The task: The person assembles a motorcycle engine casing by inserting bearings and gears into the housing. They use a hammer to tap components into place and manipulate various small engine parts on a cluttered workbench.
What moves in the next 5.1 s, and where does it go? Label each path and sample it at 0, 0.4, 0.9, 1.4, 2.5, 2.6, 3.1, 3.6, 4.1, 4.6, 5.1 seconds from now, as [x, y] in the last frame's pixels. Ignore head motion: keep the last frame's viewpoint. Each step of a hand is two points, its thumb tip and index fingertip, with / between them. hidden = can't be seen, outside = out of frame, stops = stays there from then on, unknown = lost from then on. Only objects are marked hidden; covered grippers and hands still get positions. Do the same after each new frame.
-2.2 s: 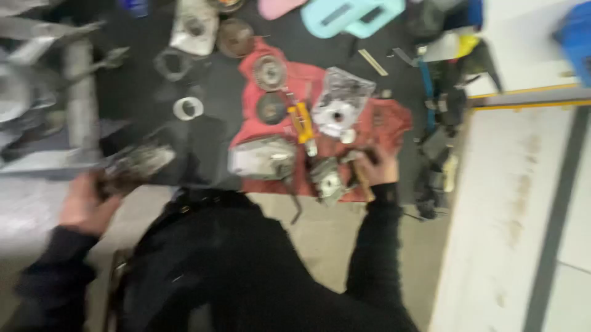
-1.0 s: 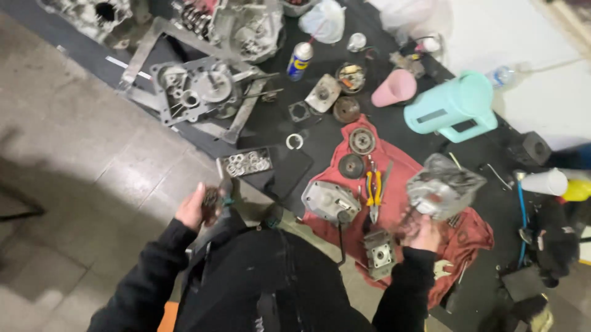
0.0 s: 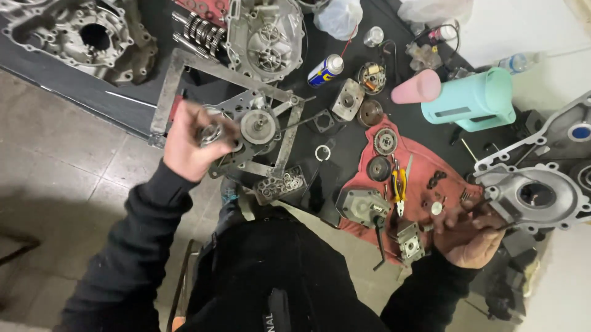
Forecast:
deep silver crankcase half: [545, 175] [517, 159] [504, 142] [503, 135] [487, 136] [485, 135] [478, 135] [477, 136] [475, 136] [478, 138] [472, 140]
steel ball bearing: [211, 135] [217, 139] [241, 133] [265, 127] [262, 127] [263, 127] [260, 128] [260, 127] [260, 125] [255, 125] [260, 124]
left hand: [230, 144]/[205, 121] [234, 156]/[221, 136] [287, 178]/[266, 162] [272, 141]/[265, 110] [265, 140]/[265, 115] [265, 141]/[267, 116] [263, 138]/[265, 117] [262, 140]/[266, 117] [267, 142]/[268, 114] [261, 141]/[262, 117] [263, 135]/[267, 117]
right hand: [483, 230]/[477, 220] [479, 221]/[463, 214] [472, 208]/[454, 205] [469, 205]/[452, 203] [452, 206]/[438, 201] [449, 205]/[435, 200] [444, 203]/[430, 199] [445, 202]/[432, 198] [443, 198]/[431, 196] [445, 199]/[434, 196] [441, 200]/[429, 198]

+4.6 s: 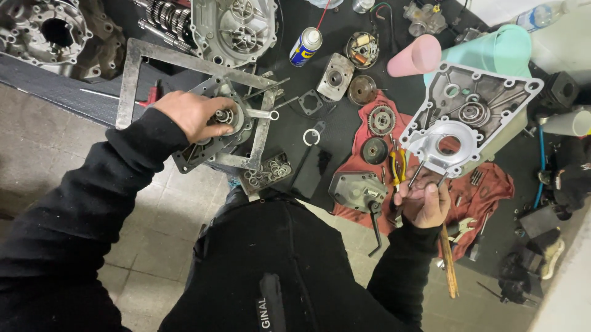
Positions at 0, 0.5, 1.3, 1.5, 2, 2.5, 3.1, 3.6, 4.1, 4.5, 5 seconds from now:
deep silver crankcase half: [469, 118] [462, 120] [260, 121] [210, 132] [208, 128] [212, 126] [211, 126] [212, 127] [210, 125] [209, 122] [203, 124]
left hand: [230, 132]/[231, 106] [230, 127]/[234, 107] [162, 235]/[93, 104] [188, 212]/[118, 119] [194, 182]/[135, 119] [200, 178]/[145, 117] [199, 178]/[145, 121] [166, 140]/[155, 130] [170, 139]/[155, 133] [168, 140]/[155, 136] [184, 135]/[127, 114]
right hand: [434, 187]/[423, 183] [429, 187]/[418, 186] [320, 123]/[318, 100] [286, 117]/[275, 99] [273, 116]/[259, 100] [269, 120]/[257, 97] [284, 115]/[260, 96] [269, 122]/[252, 81] [260, 128]/[247, 91] [259, 120]/[244, 88] [243, 123]/[224, 87]

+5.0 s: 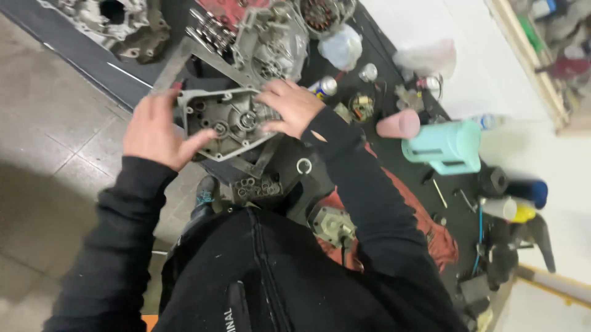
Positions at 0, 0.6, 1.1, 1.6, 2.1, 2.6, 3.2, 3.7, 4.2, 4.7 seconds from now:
deep silver crankcase half: [229, 122] [233, 117] [232, 123] [233, 118] [234, 124] [233, 116] [210, 87] [214, 127] stops
crankcase half with crankshaft: hidden hidden hidden hidden hidden hidden [227, 133] [227, 165] stops
left hand: [210, 125]/[164, 95] [241, 157]/[227, 81] [241, 155]/[228, 83] [243, 154]/[230, 82] [234, 145]/[211, 80] [203, 126]/[181, 110] [159, 78]/[163, 79] [166, 118]/[176, 109] stops
right hand: [264, 130]/[257, 98] [249, 109]/[236, 88] [247, 124]/[253, 114] [245, 124]/[252, 115] [280, 121]/[276, 98] [284, 135]/[277, 102] [281, 125]/[279, 85] [279, 150]/[277, 133] stops

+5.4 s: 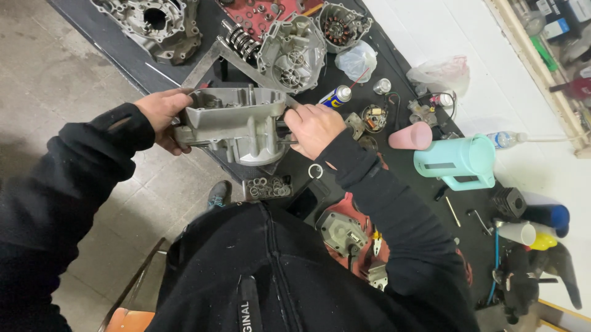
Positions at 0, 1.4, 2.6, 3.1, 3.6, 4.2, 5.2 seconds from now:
deep silver crankcase half: [233, 113] [250, 121] [254, 119] [252, 120] [250, 117] [244, 129] [242, 128]
left hand: [191, 101]/[199, 95] [211, 130]/[203, 92] [216, 130]/[212, 89] [216, 131]/[207, 91] [258, 160]/[257, 91] [254, 162]/[256, 94] [258, 163]/[256, 97]
right hand: [295, 139]/[297, 123] [295, 145]/[290, 125] [295, 149]/[294, 131] [291, 145]/[291, 130] [267, 134]/[280, 125] [255, 130]/[272, 130] [258, 127]/[273, 127]

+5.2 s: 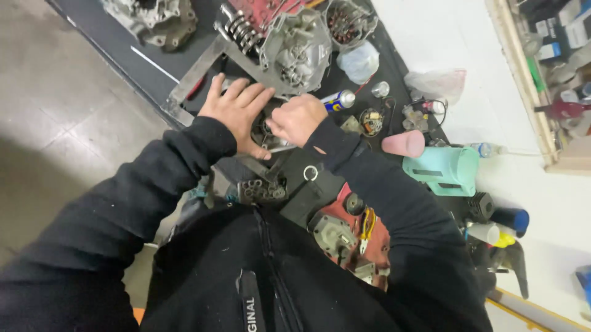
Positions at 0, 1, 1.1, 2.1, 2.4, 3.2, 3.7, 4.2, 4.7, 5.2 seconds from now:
deep silver crankcase half: [254, 120] [265, 109] [266, 108] [275, 109] [271, 104] [348, 90] [381, 94] [368, 98] [351, 90] [287, 103]
left hand: [267, 159]/[272, 87] [286, 110]/[274, 72] [286, 112]/[276, 73] [289, 117]/[286, 72] [230, 16]/[243, 39] [291, 131]/[293, 107] [274, 131]/[276, 112] [274, 130]/[275, 113] [279, 123]/[277, 105] [177, 104]/[191, 114]
right hand: [271, 120]/[288, 122] [300, 128]/[311, 106] [300, 126]/[311, 104] [300, 126]/[306, 105] [301, 127]/[307, 105] [343, 150]/[335, 129] [349, 169]/[347, 151] [345, 168]/[346, 153] [339, 163]/[339, 140] [317, 147]/[318, 122]

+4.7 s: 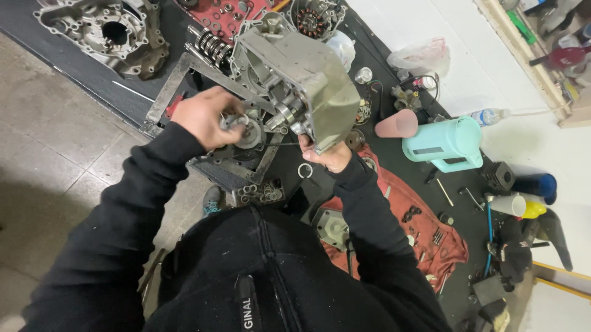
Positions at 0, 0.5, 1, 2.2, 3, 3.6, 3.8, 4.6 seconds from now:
deep silver crankcase half: [300, 85] [248, 110] [236, 125] [233, 126] [232, 129] stops
left hand: [240, 131]/[235, 115] [135, 133]/[152, 139] [181, 141]/[181, 119] [186, 136]/[187, 127] [188, 137]/[187, 128] [193, 142]/[188, 135] [193, 143]/[189, 137] [193, 141]/[188, 140]
right hand: [305, 157]/[301, 135] [287, 146]/[282, 122] [271, 139]/[272, 116] [270, 147]/[271, 114] [273, 156]/[278, 114] [285, 149]/[279, 118] [278, 148]/[280, 118] [280, 144]/[281, 122]

